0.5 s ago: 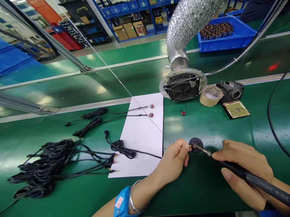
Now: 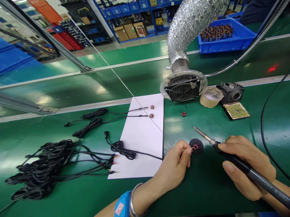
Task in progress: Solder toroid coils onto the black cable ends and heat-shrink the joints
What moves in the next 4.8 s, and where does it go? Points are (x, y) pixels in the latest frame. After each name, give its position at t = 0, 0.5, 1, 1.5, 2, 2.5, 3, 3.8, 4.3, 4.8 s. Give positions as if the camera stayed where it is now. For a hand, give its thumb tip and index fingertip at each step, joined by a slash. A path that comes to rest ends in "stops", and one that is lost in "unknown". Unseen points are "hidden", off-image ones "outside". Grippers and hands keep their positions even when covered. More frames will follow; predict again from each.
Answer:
soldering iron: (240, 165) (218, 158) (209, 159) (208, 158) (210, 162) (251, 183) (249, 185) (253, 187) (252, 185) (249, 186)
left hand: (190, 147)/(190, 157) (191, 149)/(191, 158) (193, 149)/(191, 160) (192, 147)/(189, 159) (197, 150)/(190, 160) (190, 151)/(192, 158) stops
right hand: (227, 160)/(219, 149) (204, 150)/(197, 149) (199, 151)/(190, 152) (198, 151)/(189, 148) (202, 154)/(191, 151) (234, 177)/(224, 164) (232, 181)/(220, 171) (238, 184)/(225, 174) (238, 183)/(224, 173) (234, 183)/(220, 174)

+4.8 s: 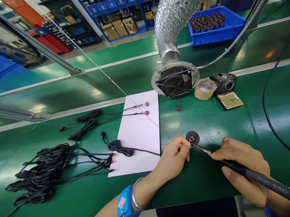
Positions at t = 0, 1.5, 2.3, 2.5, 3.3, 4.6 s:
soldering iron: (240, 169) (204, 139) (208, 151) (208, 150) (221, 145) (243, 152)
left hand: (188, 143)/(188, 152) (187, 138)/(187, 148) (188, 140)/(188, 151) (187, 138)/(187, 152) (196, 137)/(190, 143) (194, 137)/(191, 142)
right hand: (227, 167)/(213, 160) (194, 140)/(187, 138) (195, 142)/(187, 142) (195, 143)/(187, 141) (206, 138)/(198, 136) (228, 149)/(218, 145)

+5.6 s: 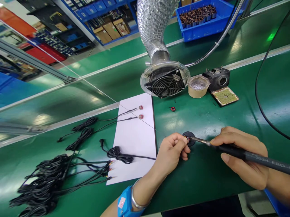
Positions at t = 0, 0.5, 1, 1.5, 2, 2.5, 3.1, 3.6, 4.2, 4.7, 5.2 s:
soldering iron: (239, 153) (237, 154) (238, 154) (243, 128) (212, 131) (205, 142) (212, 137) (213, 142) (210, 142) (210, 144) (208, 144)
bundled black cable: (122, 156) (122, 156) (123, 156) (119, 157) (119, 157) (118, 157) (115, 159) stops
copper-wound toroid coil: (188, 139) (188, 139) (188, 139) (188, 139) (188, 139) (189, 141) (195, 146) (199, 153) (199, 151) (203, 151) (199, 154)
left hand: (189, 139)/(186, 145) (189, 138)/(186, 144) (188, 139)/(186, 145) (189, 139)/(186, 144) (191, 144)/(185, 146) (188, 148)/(184, 152) (191, 153)/(190, 152) (192, 156)/(195, 157) (190, 156)/(195, 156) (189, 155)/(192, 154) (188, 156)/(192, 156)
right hand: (224, 151)/(214, 148) (223, 153)/(210, 147) (224, 152)/(212, 146) (222, 124)/(216, 117) (199, 131)/(195, 125) (194, 142)/(188, 138) (197, 147)/(193, 137) (201, 150)/(191, 142) (200, 152)/(190, 142) (203, 157)/(188, 144) (200, 164)/(187, 146)

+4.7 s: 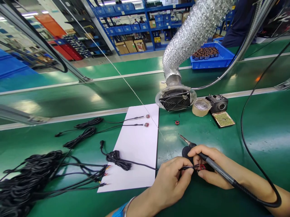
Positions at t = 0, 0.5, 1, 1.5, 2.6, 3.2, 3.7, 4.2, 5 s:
soldering iron: (208, 160) (207, 160) (207, 160) (212, 158) hidden (159, 142) (147, 131) (151, 130) (149, 130)
bundled black cable: (121, 162) (120, 162) (120, 161) (120, 161) (113, 161) (55, 138) (83, 131) (85, 128) (87, 128)
left hand: (189, 169)/(192, 169) (188, 170)/(191, 170) (189, 170)/(192, 172) (190, 171)/(193, 170) (144, 174)/(154, 159) (45, 140)/(56, 131) (82, 136)/(76, 129) (66, 135)/(72, 131) (62, 135)/(64, 135)
right hand: (201, 173)/(189, 158) (199, 179)/(188, 159) (197, 174)/(189, 158) (197, 167)/(190, 154) unknown

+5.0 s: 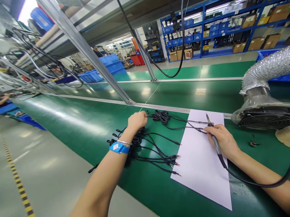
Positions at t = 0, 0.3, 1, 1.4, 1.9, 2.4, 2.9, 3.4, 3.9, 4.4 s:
soldering iron: (214, 139) (214, 139) outside outside outside outside outside outside outside outside
copper-wound toroid coil: (253, 145) (253, 145) (253, 145) (252, 144) (289, 195) (285, 192) (287, 193) (289, 194) outside outside
thin silver solder wire: (154, 92) (154, 92) (154, 92) (154, 92) (154, 92) (154, 92) (154, 92) (154, 92) (154, 92) (195, 106)
left hand: (147, 118)/(146, 117) (144, 116)/(146, 111) (209, 146)/(209, 145) (252, 150)/(244, 138) (279, 202)/(279, 197) (269, 196)/(265, 192) (267, 194)/(270, 194) (271, 194)/(274, 190) outside/(279, 209) (281, 197)/(277, 208)
right hand: (211, 133)/(204, 130) (210, 134)/(204, 130) (278, 175)/(271, 166) outside outside outside/(288, 189) outside/(287, 189) outside/(289, 190) outside (289, 191)/(289, 180)

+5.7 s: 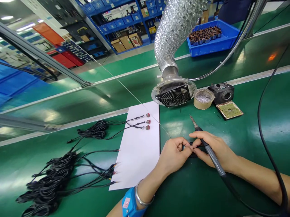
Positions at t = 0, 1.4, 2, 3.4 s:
soldering iron: (208, 148) (209, 154) (210, 153) (208, 161)
thin silver solder wire: (141, 103) (134, 105) (141, 100) (151, 92)
left hand: (192, 147)/(189, 152) (187, 149)/(190, 157) (185, 151)/(185, 153) (188, 155)/(189, 157)
right hand: (198, 147)/(190, 136) (199, 150)/(190, 149) (200, 148)/(192, 146) (200, 158)/(190, 155)

